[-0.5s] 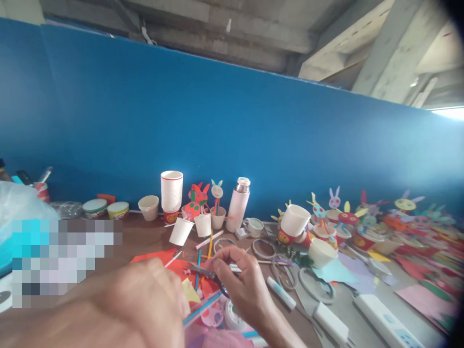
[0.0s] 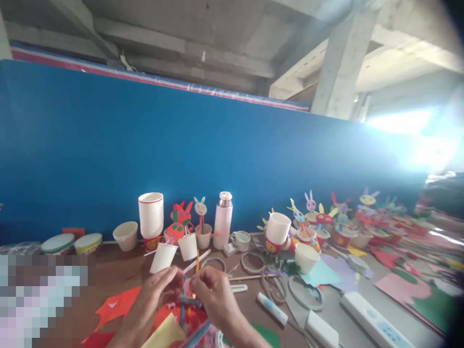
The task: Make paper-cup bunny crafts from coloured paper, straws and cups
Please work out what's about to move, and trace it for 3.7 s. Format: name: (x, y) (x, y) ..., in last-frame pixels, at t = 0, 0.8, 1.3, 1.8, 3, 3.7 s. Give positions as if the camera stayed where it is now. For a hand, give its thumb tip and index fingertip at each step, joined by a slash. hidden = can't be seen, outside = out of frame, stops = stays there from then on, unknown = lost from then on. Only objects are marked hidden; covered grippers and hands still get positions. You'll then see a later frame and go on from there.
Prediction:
left hand: (180, 266)/(184, 277) (172, 297)/(165, 315) (161, 300)/(164, 314) (173, 304)/(169, 322) (175, 307)/(175, 322) (173, 303)/(169, 318)
right hand: (196, 281)/(191, 289) (179, 301)/(176, 312) (171, 306)/(177, 317) (167, 303)/(173, 320) (176, 309)/(178, 318) (174, 303)/(171, 313)

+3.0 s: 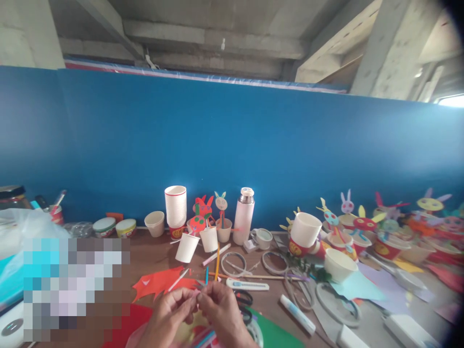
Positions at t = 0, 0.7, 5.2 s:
small pink paper circle: (196, 295) (194, 292) (189, 304)
left hand: (199, 295)/(199, 308) (197, 291)/(193, 304) (192, 306)/(185, 323)
right hand: (199, 296)/(201, 305) (198, 291)/(195, 299) (189, 309)/(193, 314)

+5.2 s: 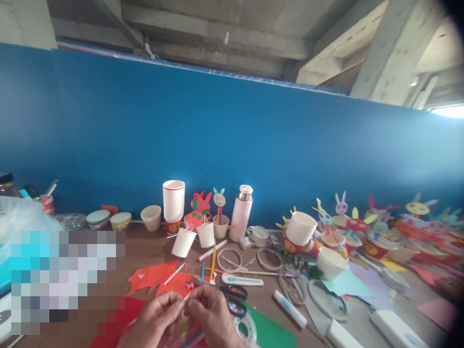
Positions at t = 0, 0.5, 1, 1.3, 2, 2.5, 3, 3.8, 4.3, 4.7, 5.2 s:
small pink paper circle: (186, 298) (186, 298) (186, 298) (186, 299) hidden hidden hidden (184, 303) (177, 317) (168, 318) hidden
blue straw: hidden hidden hidden hidden (198, 336) (198, 336) (198, 336) (198, 336) (198, 336) (198, 336) (207, 343)
right hand: (186, 303)/(189, 307) (189, 303)/(190, 307) (191, 303)/(191, 308) (190, 303)/(191, 308) (189, 304)/(191, 308) (191, 301)/(192, 305) (196, 292)/(196, 301) (210, 274)/(211, 280) (248, 278)/(245, 283) outside outside

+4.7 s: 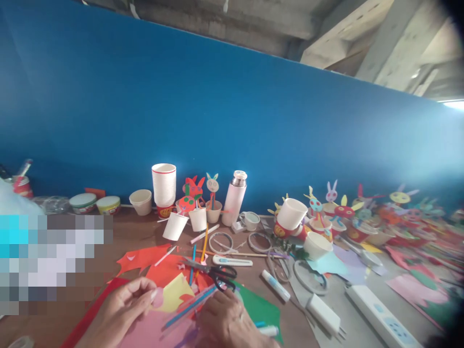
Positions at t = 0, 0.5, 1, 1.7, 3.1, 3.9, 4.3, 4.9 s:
small pink paper circle: (157, 297) hidden hidden (164, 319) hidden hidden hidden hidden
white marker with purple cap: (267, 332) (267, 332) (267, 332) hidden (177, 299) (154, 340) (156, 342) (162, 346)
blue straw: (189, 307) (195, 318) (198, 299) (196, 279) stops
large pink paper sheet: (163, 331) (163, 331) (163, 331) (163, 331) (163, 331) (163, 331) (184, 325) (197, 323)
right hand: (190, 345)/(204, 327) (190, 345)/(199, 347) (203, 317)/(203, 327) (260, 339)/(255, 329) (195, 297)/(193, 307) (206, 335)/(209, 325) (213, 307)/(209, 310) (231, 284)/(231, 293)

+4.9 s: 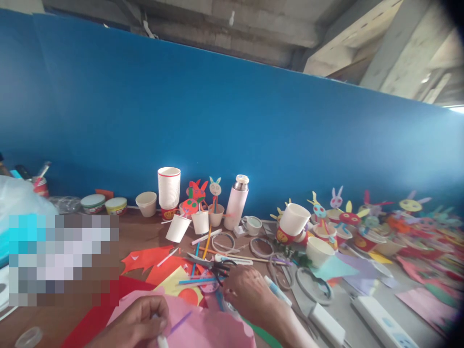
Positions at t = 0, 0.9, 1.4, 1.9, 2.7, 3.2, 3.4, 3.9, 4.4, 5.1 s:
white marker with purple cap: (162, 341) (162, 339) (164, 338) (167, 322) (173, 300) (181, 323) (180, 319) (182, 313) (206, 301) (196, 303)
black-handled scissors: (216, 267) (214, 253) stops
large pink paper sheet: (196, 327) (196, 327) (196, 327) (179, 328) stops
pink paper bunny face: (208, 283) (210, 272) (211, 272) (211, 272) hidden hidden hidden hidden hidden hidden
left hand: (173, 315)/(164, 329) (172, 311)/(163, 327) (171, 309)/(163, 319) unknown
right hand: (232, 288)/(231, 297) (227, 277)/(225, 276) (228, 271)/(225, 277) (186, 314)/(186, 311) (204, 298)/(208, 298) (201, 296)/(204, 302) (201, 291)/(205, 296) (203, 295)/(202, 298) (204, 302)/(191, 299) (190, 315)/(185, 309)

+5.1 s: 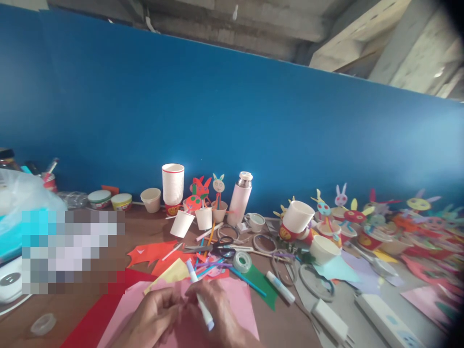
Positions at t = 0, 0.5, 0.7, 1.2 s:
white marker with purple cap: (200, 296) (192, 306) (195, 306) (205, 298)
left hand: (187, 300)/(177, 317) (177, 311)/(181, 320) (174, 301)/(179, 302) (179, 306)/(189, 302)
right hand: (194, 307)/(189, 301) (187, 325)/(183, 308) (184, 324)/(182, 308) (203, 299)/(187, 304)

